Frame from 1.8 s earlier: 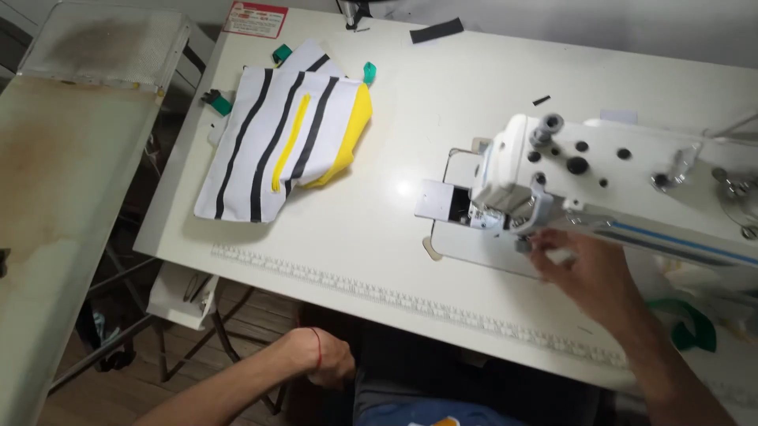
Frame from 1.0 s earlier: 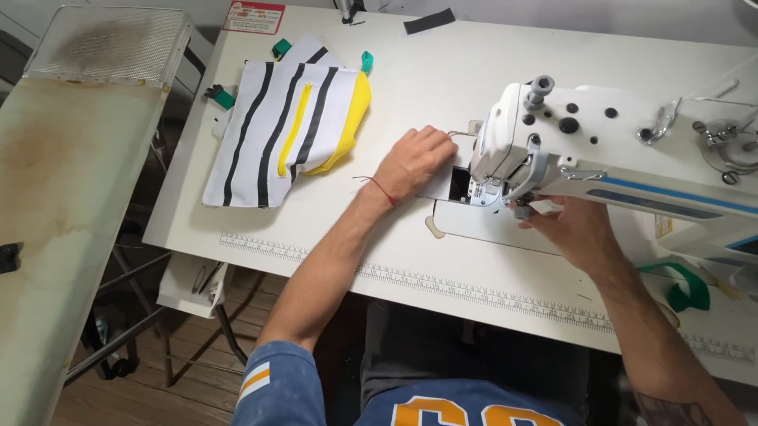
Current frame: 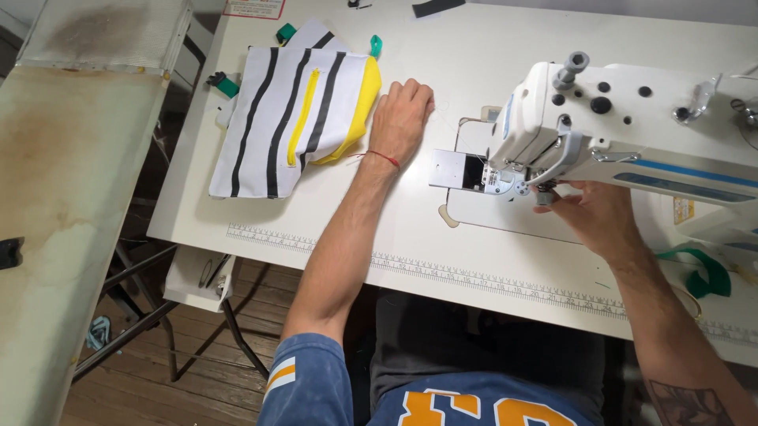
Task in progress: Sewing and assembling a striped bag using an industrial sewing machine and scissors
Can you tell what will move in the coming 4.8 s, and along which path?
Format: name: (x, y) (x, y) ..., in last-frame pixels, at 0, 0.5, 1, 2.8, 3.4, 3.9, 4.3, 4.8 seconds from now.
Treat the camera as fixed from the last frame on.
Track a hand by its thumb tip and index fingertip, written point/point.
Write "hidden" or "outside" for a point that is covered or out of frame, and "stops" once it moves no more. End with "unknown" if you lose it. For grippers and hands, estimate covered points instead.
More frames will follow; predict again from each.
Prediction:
thin white thread: (442, 121) (440, 117) (460, 135) (462, 180) (469, 182) (475, 184) hidden hidden
left hand: (433, 102)/(427, 105) (427, 104)/(425, 108) (455, 128)/(456, 133) (462, 176)/(451, 177) (498, 190)/(477, 172) (477, 186)/(467, 189) (469, 184)/(473, 184) (419, 136)/(436, 128)
right hand: (540, 195)/(539, 190) (546, 201)/(550, 196) (516, 217)/(528, 215) unknown

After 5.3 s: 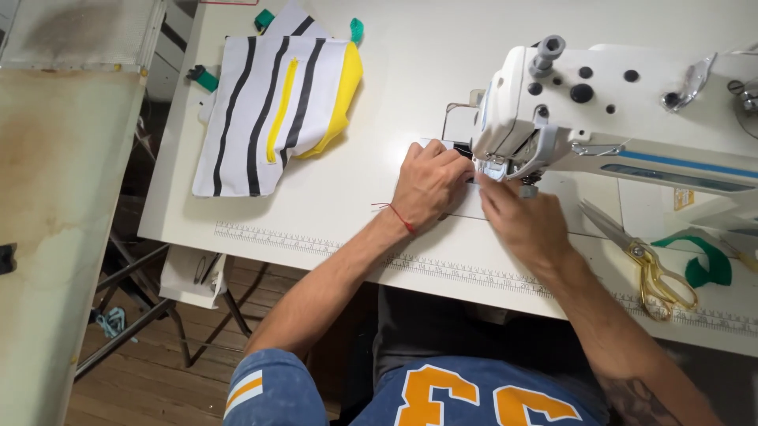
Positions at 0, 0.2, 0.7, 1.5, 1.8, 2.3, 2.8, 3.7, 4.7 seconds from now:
thin white thread: hidden (470, 171) (474, 163) (490, 169) (490, 170) (484, 171) (492, 175) (476, 175) (468, 155)
left hand: (471, 167)/(467, 169) (465, 166)/(459, 170) (469, 174)/(467, 176) (488, 177)/(486, 175) (491, 177)/(488, 175) (476, 177)/(477, 175) (489, 177)/(486, 179) (473, 164)/(470, 176) (468, 157)/(472, 155)
right hand: (482, 189)/(477, 175) (483, 177)/(478, 170) (484, 186)/(480, 178) (497, 173)/(497, 179) (494, 173)/(493, 184) (488, 173)/(489, 170) (497, 176)/(507, 176) (483, 184)/(489, 187) (472, 180)/(470, 173)

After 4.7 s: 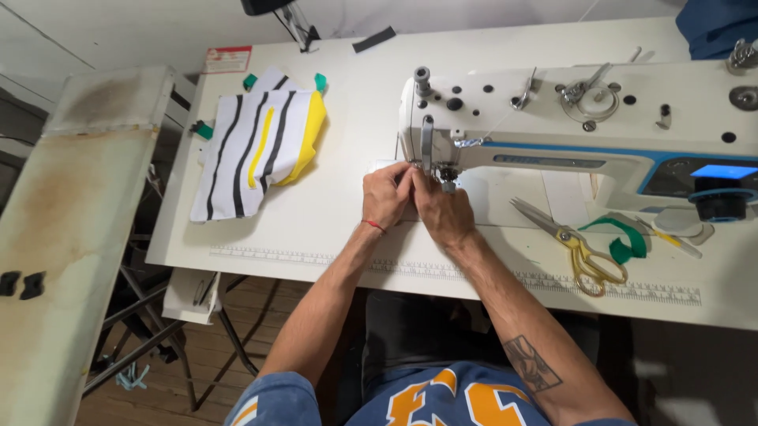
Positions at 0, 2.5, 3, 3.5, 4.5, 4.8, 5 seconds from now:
thin white thread: (412, 169) (414, 172) (414, 180) (409, 187) (427, 204) (416, 198) (414, 213)
left hand: (413, 171)/(418, 170) (408, 171)/(409, 170) (407, 193)/(404, 197) (409, 190)/(406, 186) (422, 207)/(415, 209) (416, 202)/(412, 205) (400, 200)/(393, 202)

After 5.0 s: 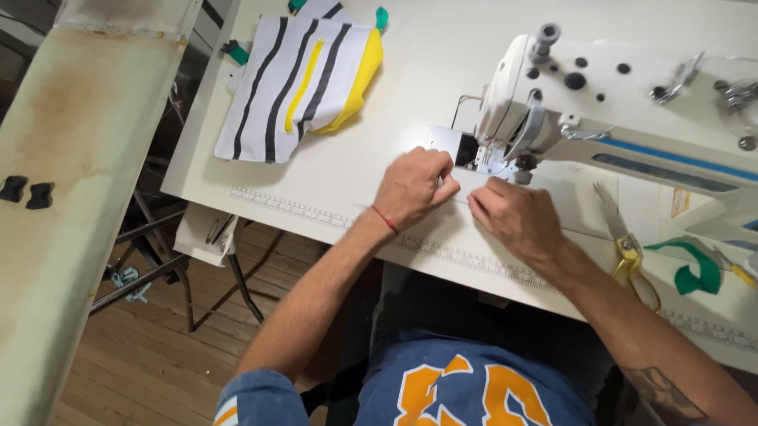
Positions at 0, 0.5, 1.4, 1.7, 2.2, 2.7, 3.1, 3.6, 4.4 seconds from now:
white fabric strip: (641, 208) (641, 208) (641, 208) (641, 208) (641, 208) (641, 208) hidden hidden (452, 242)
metal slide plate: (443, 143) (443, 143) hidden hidden (454, 153) stops
thin white thread: (462, 192) (476, 175) (469, 143) hidden hidden hidden hidden hidden hidden
left hand: (450, 175)/(441, 175) (463, 204)/(459, 190) (461, 148)/(465, 133) (479, 143)/(468, 144) (480, 119)/(471, 125) (457, 68)/(463, 65) (414, 29)/(425, 39) (427, 179)/(434, 179) (454, 237)/(472, 190)
right hand: (470, 196)/(482, 200) (488, 197)/(482, 177) (461, 203)/(451, 179) (422, 197)/(429, 177) (415, 189)/(450, 159) (520, 249)/(510, 236) (634, 182)/(625, 187) (555, 208)/(565, 181) (438, 286)/(446, 238)

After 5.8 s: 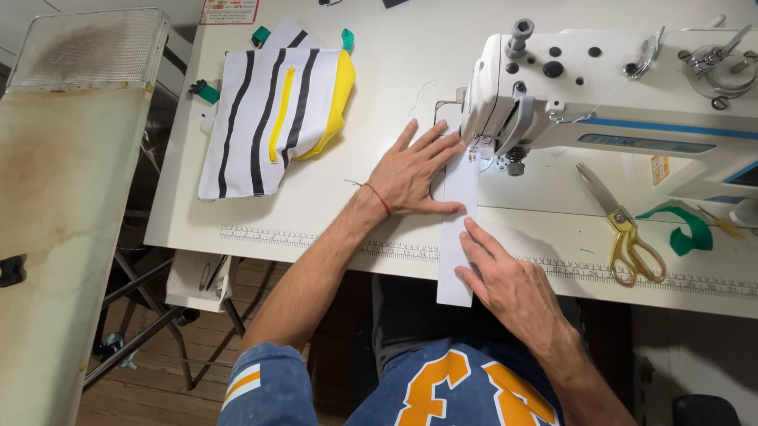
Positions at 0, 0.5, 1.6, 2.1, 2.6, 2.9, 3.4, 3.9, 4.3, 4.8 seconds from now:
white fabric strip: (458, 213) (460, 193) (438, 173) (397, 159) (368, 164) (350, 167) stops
thin white thread: hidden hidden hidden hidden hidden hidden (459, 147) (454, 160) (443, 168) (410, 170)
left hand: (465, 210)/(466, 144) (469, 185)/(464, 123) (457, 116)/(449, 107) (405, 88)/(406, 73) (412, 141)/(419, 114) (470, 150)/(462, 152) (457, 142)/(461, 147) (453, 154)/(455, 161) (439, 168)/(442, 173) (393, 180)/(389, 181)
right hand: (460, 269)/(460, 239) (459, 252)/(462, 220) (435, 244)/(444, 205) (401, 238)/(403, 196) (592, 247)/(602, 243) (602, 248)/(614, 242) (464, 175)/(466, 153) (454, 167)/(456, 163) (447, 187)/(442, 185) (612, 247)/(621, 227)

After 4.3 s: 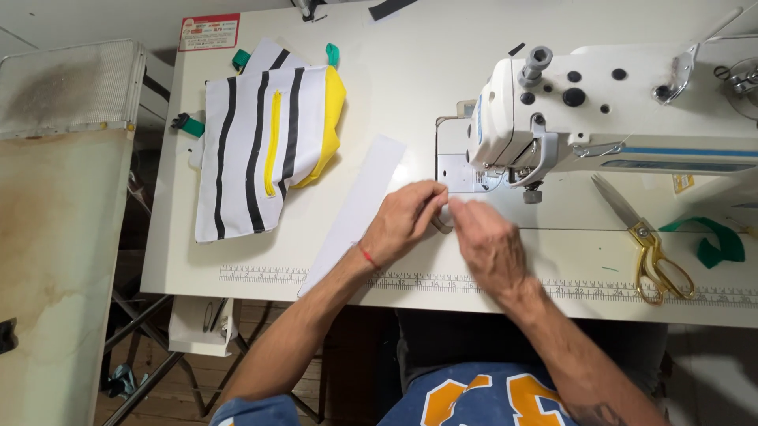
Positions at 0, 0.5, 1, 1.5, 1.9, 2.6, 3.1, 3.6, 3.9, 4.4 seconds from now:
gold-handled scissors: (643, 235) (643, 235) (631, 251) (440, 289) (443, 289) (658, 333) (755, 370) (673, 238) (628, 197) (616, 196)
white fabric strip: (354, 215) (354, 215) (356, 230) (351, 239) (354, 243) (355, 310) (631, 222) (678, 196) hidden hidden
thin white thread: (449, 196) (413, 201) (408, 206) (403, 213) (393, 207) hidden hidden hidden hidden hidden
left hand: (445, 199)/(448, 203) (397, 213)/(392, 213) (388, 212)/(384, 212) (381, 213)/(381, 211) (381, 237)/(353, 198) (340, 337)/(353, 323) (608, 193)/(611, 186) (530, 262)/(529, 197) (485, 269)/(477, 209) (468, 149)/(459, 103)
right hand: (454, 217)/(449, 214) (634, 267)/(642, 246) (644, 299)/(671, 259) (464, 306)/(428, 315) (458, 307)/(432, 311) (686, 382)/(663, 346) outside (664, 288)/(651, 244) (623, 235)/(616, 201) (488, 260)/(484, 237)

